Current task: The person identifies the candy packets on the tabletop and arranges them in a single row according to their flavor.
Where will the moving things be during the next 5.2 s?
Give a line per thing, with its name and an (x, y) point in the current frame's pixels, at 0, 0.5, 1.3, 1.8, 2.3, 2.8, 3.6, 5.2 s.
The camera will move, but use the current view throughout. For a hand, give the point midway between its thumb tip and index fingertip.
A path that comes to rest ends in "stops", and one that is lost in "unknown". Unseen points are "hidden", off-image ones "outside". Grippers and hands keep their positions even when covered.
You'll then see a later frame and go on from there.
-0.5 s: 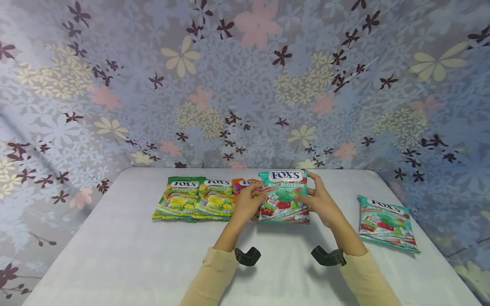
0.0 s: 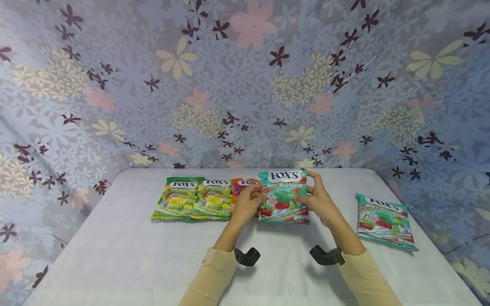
left hand: (271, 188) (273, 191) (281, 199) (278, 201) (279, 200) (279, 199) (289, 194) (355, 222)
right hand: (305, 181) (308, 182) (310, 185) (305, 185) (304, 188) (304, 189) (332, 202) (408, 221)

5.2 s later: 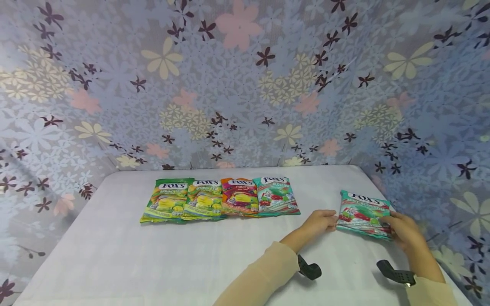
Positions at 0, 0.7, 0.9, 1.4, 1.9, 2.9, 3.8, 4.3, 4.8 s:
teal Fox's mint candy packet: (366, 215) (354, 215) (344, 216) (321, 213) (303, 210) (286, 202) (290, 204) (304, 199) (314, 192)
left hand: (341, 216) (333, 216) (326, 217) (308, 209) (291, 203) (274, 197) (277, 200) (291, 200) (302, 195)
right hand: (390, 213) (377, 214) (365, 213) (342, 206) (323, 201) (304, 192) (307, 195) (318, 191) (330, 183)

